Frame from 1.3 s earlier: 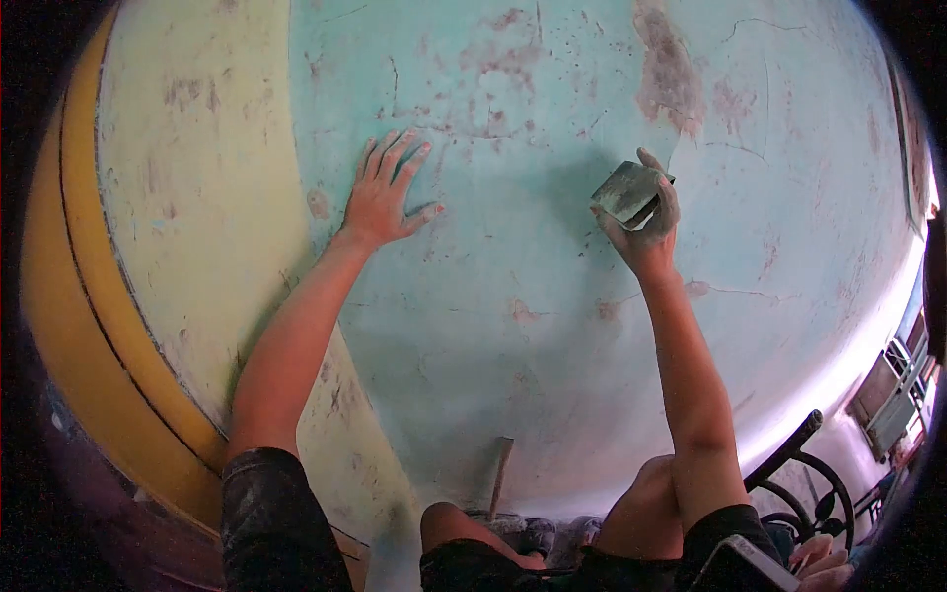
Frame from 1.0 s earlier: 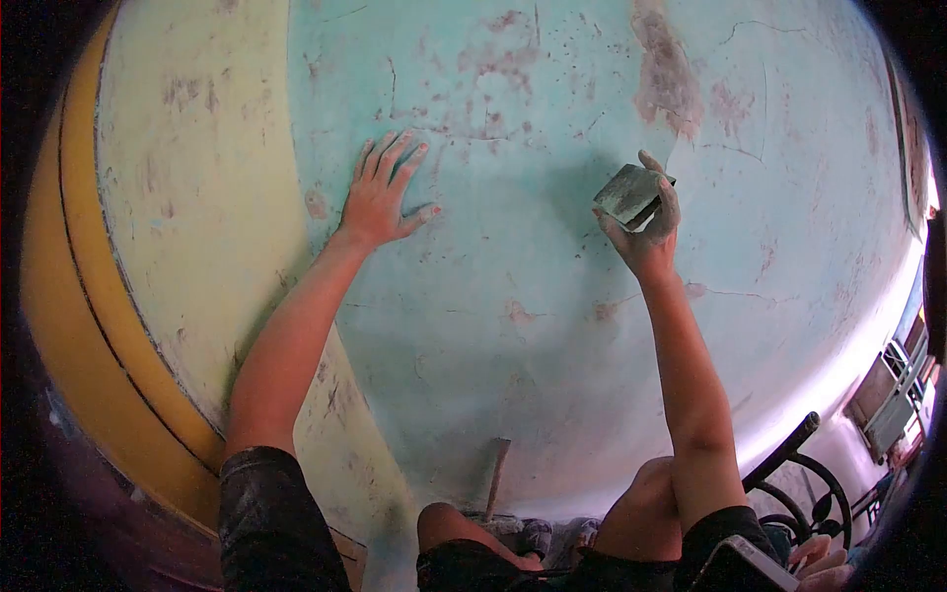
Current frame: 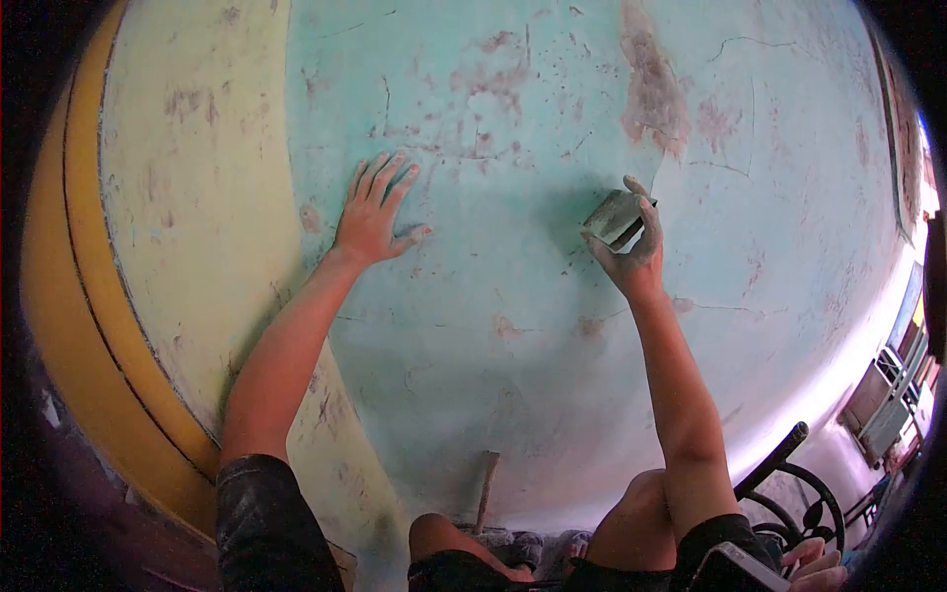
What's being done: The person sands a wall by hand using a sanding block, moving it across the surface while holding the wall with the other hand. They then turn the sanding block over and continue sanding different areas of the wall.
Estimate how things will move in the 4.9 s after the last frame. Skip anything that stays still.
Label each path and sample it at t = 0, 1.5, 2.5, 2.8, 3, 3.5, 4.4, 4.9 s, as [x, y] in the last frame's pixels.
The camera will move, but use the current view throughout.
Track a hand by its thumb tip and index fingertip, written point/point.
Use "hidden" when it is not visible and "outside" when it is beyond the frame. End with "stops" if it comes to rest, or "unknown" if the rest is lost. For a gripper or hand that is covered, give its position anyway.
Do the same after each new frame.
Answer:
folded gray sandpaper: [616, 221] [628, 216] [621, 209] [605, 205] [604, 213] [594, 218] [584, 323] [601, 255]
left hand: [425, 226]/[413, 167] [426, 228]/[413, 169] [425, 222]/[413, 166] [426, 221]/[416, 167] [425, 220]/[417, 168] [474, 218]/[456, 173] [542, 289]/[544, 274] [558, 266]/[553, 238]
right hand: [584, 233]/[640, 195] [594, 231]/[656, 188] [573, 219]/[666, 185] [551, 236]/[660, 181] [564, 248]/[654, 182] [561, 247]/[630, 160] [582, 364]/[559, 279] [598, 293]/[604, 244]

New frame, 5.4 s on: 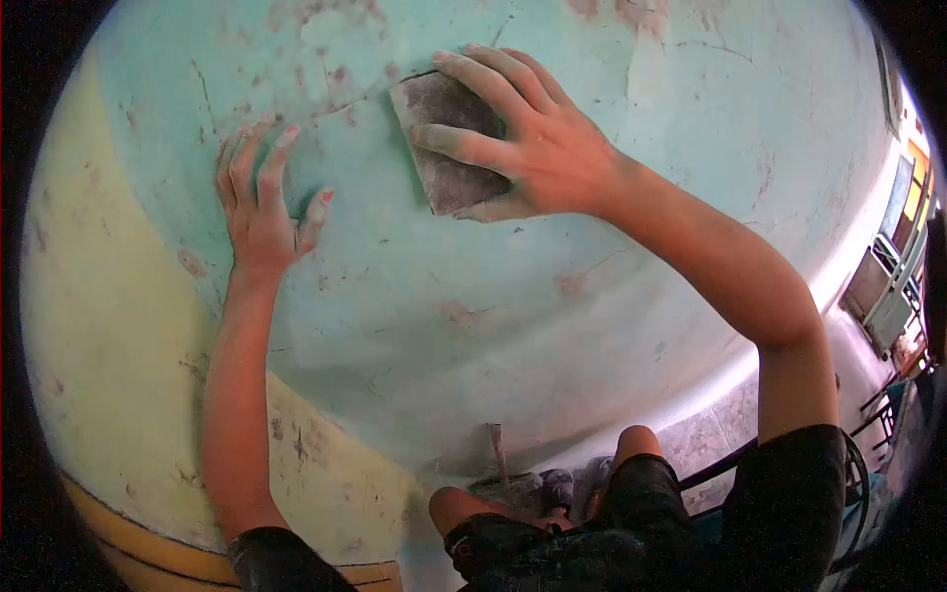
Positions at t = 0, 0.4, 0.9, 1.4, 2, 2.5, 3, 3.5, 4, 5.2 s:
folded gray sandpaper: [456, 142] [430, 81] [419, 22] [425, 33] [425, 33] [425, 34] [427, 32] [415, 33] [441, 130] [453, 93]
left hand: [319, 180]/[288, 130] [312, 179]/[287, 135] [313, 185]/[287, 142] [314, 183]/[289, 141] [311, 174]/[289, 133] [312, 175]/[288, 135] [315, 174]/[288, 136] [316, 177]/[287, 142] [321, 186]/[299, 152] [318, 193]/[294, 158]
right hand: [467, 200]/[424, 137] [434, 139]/[376, 60] [434, 103]/outside [431, 110]/[409, 15] [427, 107]/[407, 2] [427, 105]/[404, 4] [428, 103]/[413, 3] [423, 98]/outside [445, 180]/[406, 103] [474, 147]/[399, 76]

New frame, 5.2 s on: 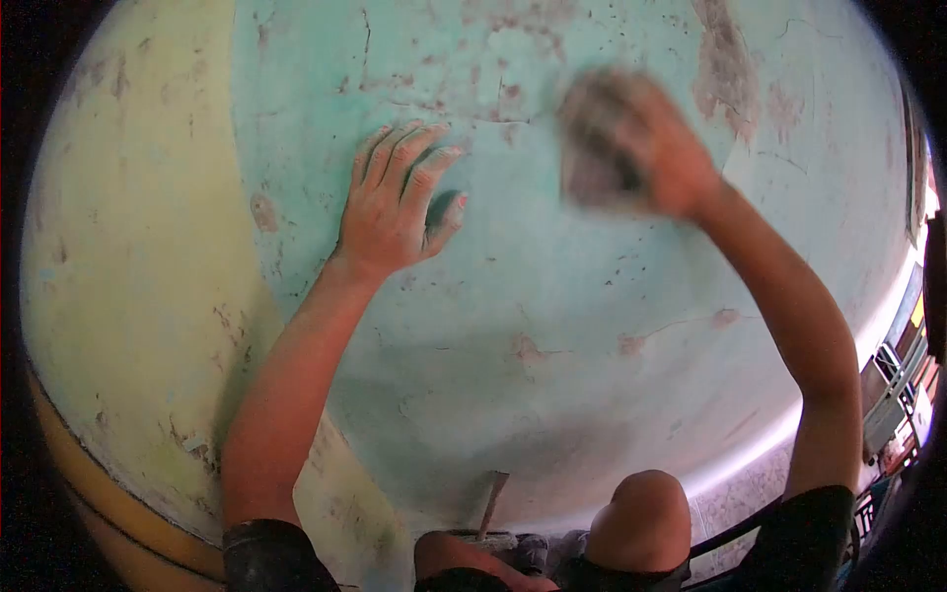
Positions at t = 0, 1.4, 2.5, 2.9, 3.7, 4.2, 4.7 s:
folded gray sandpaper: [601, 148] [596, 103] [609, 176] [587, 215] [629, 201] [586, 216] [577, 195]
left hand: [449, 192]/[451, 148] [453, 204]/[455, 163] stops
right hand: [595, 200]/[571, 116] [582, 168]/[581, 62] [580, 232]/[606, 132] [567, 272]/[568, 191] [594, 246]/[634, 161] [568, 260]/[595, 179] [572, 238]/[567, 157]

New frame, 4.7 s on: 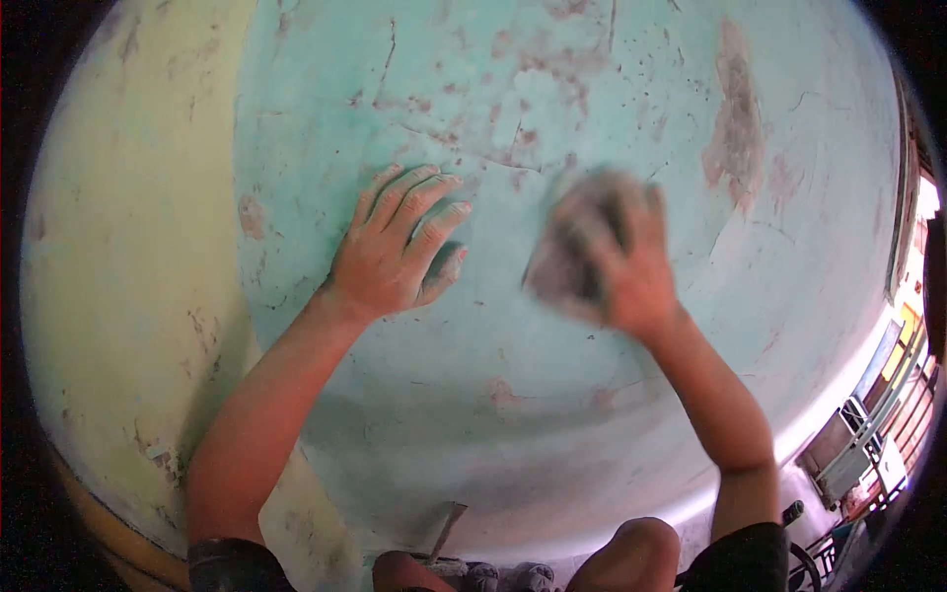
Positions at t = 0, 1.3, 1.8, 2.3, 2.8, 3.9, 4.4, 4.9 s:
folded gray sandpaper: [574, 249] [601, 108] [608, 70] [561, 81] [598, 86] [674, 295] [659, 346] [701, 300]
left hand: [452, 244]/[463, 205] [454, 256]/[465, 223] [454, 255]/[462, 223] [453, 257]/[455, 230] [428, 223]/[416, 182] [446, 324]/[446, 295] [478, 372]/[463, 342] [497, 385]/[467, 341]
right hand: [562, 289]/[572, 210] [579, 152]/[585, 50] [582, 110]/[613, 17] [569, 119]/[537, 16] [570, 135]/[588, 36] [629, 325]/[696, 269] [622, 374]/[675, 320] [660, 320]/[730, 279]

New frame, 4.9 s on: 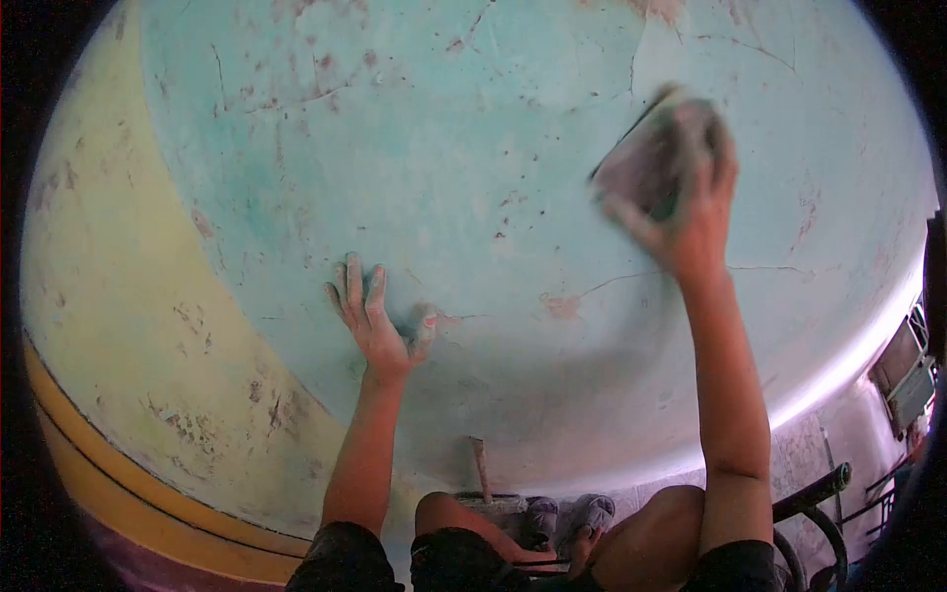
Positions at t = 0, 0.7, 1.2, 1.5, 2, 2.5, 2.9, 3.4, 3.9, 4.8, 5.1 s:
folded gray sandpaper: [651, 160] [628, 129] [533, 170] [522, 210] [544, 271] [545, 365] [553, 340] [512, 312] [382, 261] [391, 204] [364, 223]
left hand: [426, 309]/[377, 268] [440, 325]/[375, 271] [450, 365]/[398, 306] [443, 400]/[370, 317] [485, 360]/[372, 294] [446, 362]/[335, 367] [460, 360]/[365, 347] [541, 364]/[427, 288] [428, 270]/[342, 237] [422, 226]/[370, 174] [402, 238]/[344, 198]
right hand: [607, 199]/[679, 118] [566, 183]/[647, 89] [514, 223]/[557, 116] [502, 277]/[554, 156] [516, 364]/[592, 195] [642, 297]/[612, 226] [585, 344]/[574, 294] [551, 355]/[556, 274] [560, 385]/[576, 260] [570, 213]/[566, 156] [561, 227]/[559, 168]

